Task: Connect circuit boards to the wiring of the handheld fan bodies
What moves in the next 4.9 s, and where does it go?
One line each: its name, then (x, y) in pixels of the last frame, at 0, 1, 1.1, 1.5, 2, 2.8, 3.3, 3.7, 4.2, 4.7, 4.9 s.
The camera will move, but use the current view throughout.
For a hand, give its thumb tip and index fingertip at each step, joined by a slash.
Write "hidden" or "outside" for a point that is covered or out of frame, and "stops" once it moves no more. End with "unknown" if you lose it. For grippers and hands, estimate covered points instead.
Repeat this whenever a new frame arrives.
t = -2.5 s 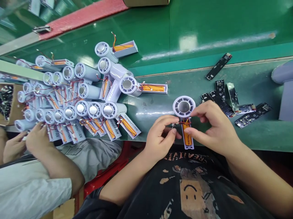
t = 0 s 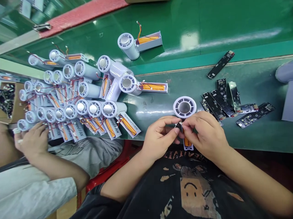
lavender handheld fan body: (185, 117) (185, 117) (186, 116) (190, 116) (190, 116) (190, 116) (190, 116) (185, 116) (186, 121) (191, 126) (191, 128)
black circuit board: (179, 127) (193, 149) (194, 146) (193, 140) (190, 135) (189, 132) (191, 130) (198, 124) (198, 125) (200, 130) (200, 130)
left hand: (180, 129)/(181, 123) (187, 135)/(194, 123) (185, 130)/(191, 127) (178, 123)/(181, 123) (177, 120)/(180, 121) (172, 116)/(172, 121) (177, 112)/(195, 96) (182, 114)/(192, 97) (181, 126)/(185, 114) (186, 124)/(194, 124) (188, 125)/(199, 122)
right hand: (186, 124)/(183, 129) (186, 143)/(190, 155) (185, 144)/(190, 156) (189, 140)/(189, 146) (184, 135)/(186, 141) (182, 130)/(187, 135) (186, 128)/(189, 133) (195, 127)/(201, 134) (197, 126)/(207, 137) (201, 133)/(212, 143) (202, 132)/(211, 142)

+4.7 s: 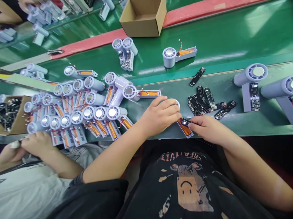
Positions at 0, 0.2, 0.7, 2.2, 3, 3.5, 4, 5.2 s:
lavender handheld fan body: (179, 119) (181, 122) (182, 122) (172, 114) (176, 115) (180, 115) (212, 95) outside
black circuit board: (187, 122) (187, 122) (189, 120) (179, 110) (179, 112) (191, 113) (234, 96) outside
lavender handheld fan body: (177, 56) (177, 56) (177, 56) (177, 56) (177, 56) (177, 56) (177, 56) (160, 125)
left hand: (176, 117)/(182, 118) (177, 119)/(186, 117) (178, 113)/(180, 118) (168, 118)/(176, 103) (175, 117)/(178, 110) (178, 115)/(178, 115) (209, 45)/(213, 35) (155, 127)/(155, 119)
right hand: (188, 124)/(196, 132) (188, 124)/(196, 131) (189, 122)/(195, 130) (186, 117)/(183, 113) (183, 117)/(180, 113) (198, 121)/(196, 118) (224, 108)/(227, 102) outside

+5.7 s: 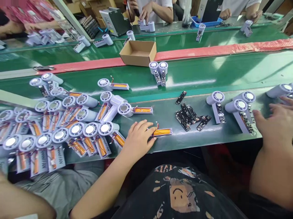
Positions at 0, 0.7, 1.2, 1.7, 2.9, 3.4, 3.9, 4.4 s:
lavender handheld fan body: (155, 132) (162, 129) (161, 128) (153, 128) stops
black circuit board: hidden (181, 122) (181, 121) (171, 137) (147, 138) (139, 137) (135, 145) (137, 140)
left hand: (151, 135)/(155, 129) (159, 133)/(161, 131) (156, 129)/(161, 129) (152, 142)/(159, 134) (156, 138)/(154, 139) (144, 138)/(146, 134) (138, 145)/(133, 145) (136, 142)/(133, 143)

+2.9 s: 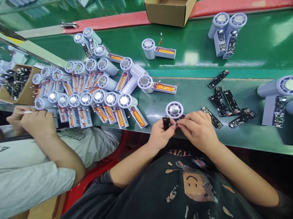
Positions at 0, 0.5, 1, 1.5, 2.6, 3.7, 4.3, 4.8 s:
lavender handheld fan body: (175, 113) (175, 113) (175, 113) (175, 113) (175, 113) (182, 118) (183, 118) (181, 115)
black circuit board: (167, 123) (160, 121) (154, 127) (157, 122) (162, 126) (170, 126) (170, 128) (172, 128)
left hand: (177, 125)/(175, 126) (165, 123)/(168, 119) (157, 129)/(151, 127) (156, 125)/(152, 124) (163, 130)/(167, 125) (176, 135)/(173, 120) (176, 136)/(174, 121) (183, 132)/(180, 126)
right hand: (179, 123)/(177, 123) (180, 122)/(179, 124) (179, 122)/(178, 123) (179, 120)/(177, 121) (179, 116)/(177, 120) (191, 120)/(185, 118) (193, 116)/(186, 115) (184, 129)/(180, 123)

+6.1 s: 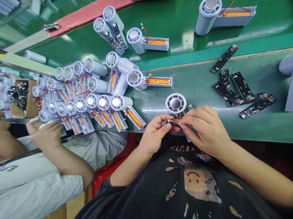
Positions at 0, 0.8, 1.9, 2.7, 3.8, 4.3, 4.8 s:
black circuit board: (170, 122) (174, 124) (174, 120) (170, 119) (175, 118) (180, 121) (191, 125)
left hand: (173, 124)/(172, 118) (174, 125)/(181, 116) (180, 129)/(183, 127) (172, 123)/(171, 116) (177, 121)/(178, 113) (176, 125)/(183, 119) unknown
right hand: (183, 124)/(180, 124) (179, 122)/(180, 126) (188, 126)/(189, 123) (180, 120)/(176, 120) (180, 117)/(178, 119) (179, 117)/(181, 117) (182, 129)/(187, 138)

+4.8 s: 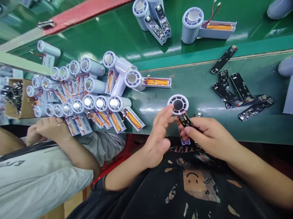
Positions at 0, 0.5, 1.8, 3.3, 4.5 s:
lavender handheld fan body: (180, 116) (180, 116) (174, 116) (177, 121) (177, 124)
black circuit board: (190, 128) (190, 133) (186, 122) (187, 122) (188, 125)
right hand: (181, 132)/(186, 140) (181, 136)/(185, 141) (182, 124)/(189, 134) (187, 125)/(183, 117) (189, 128)/(186, 118)

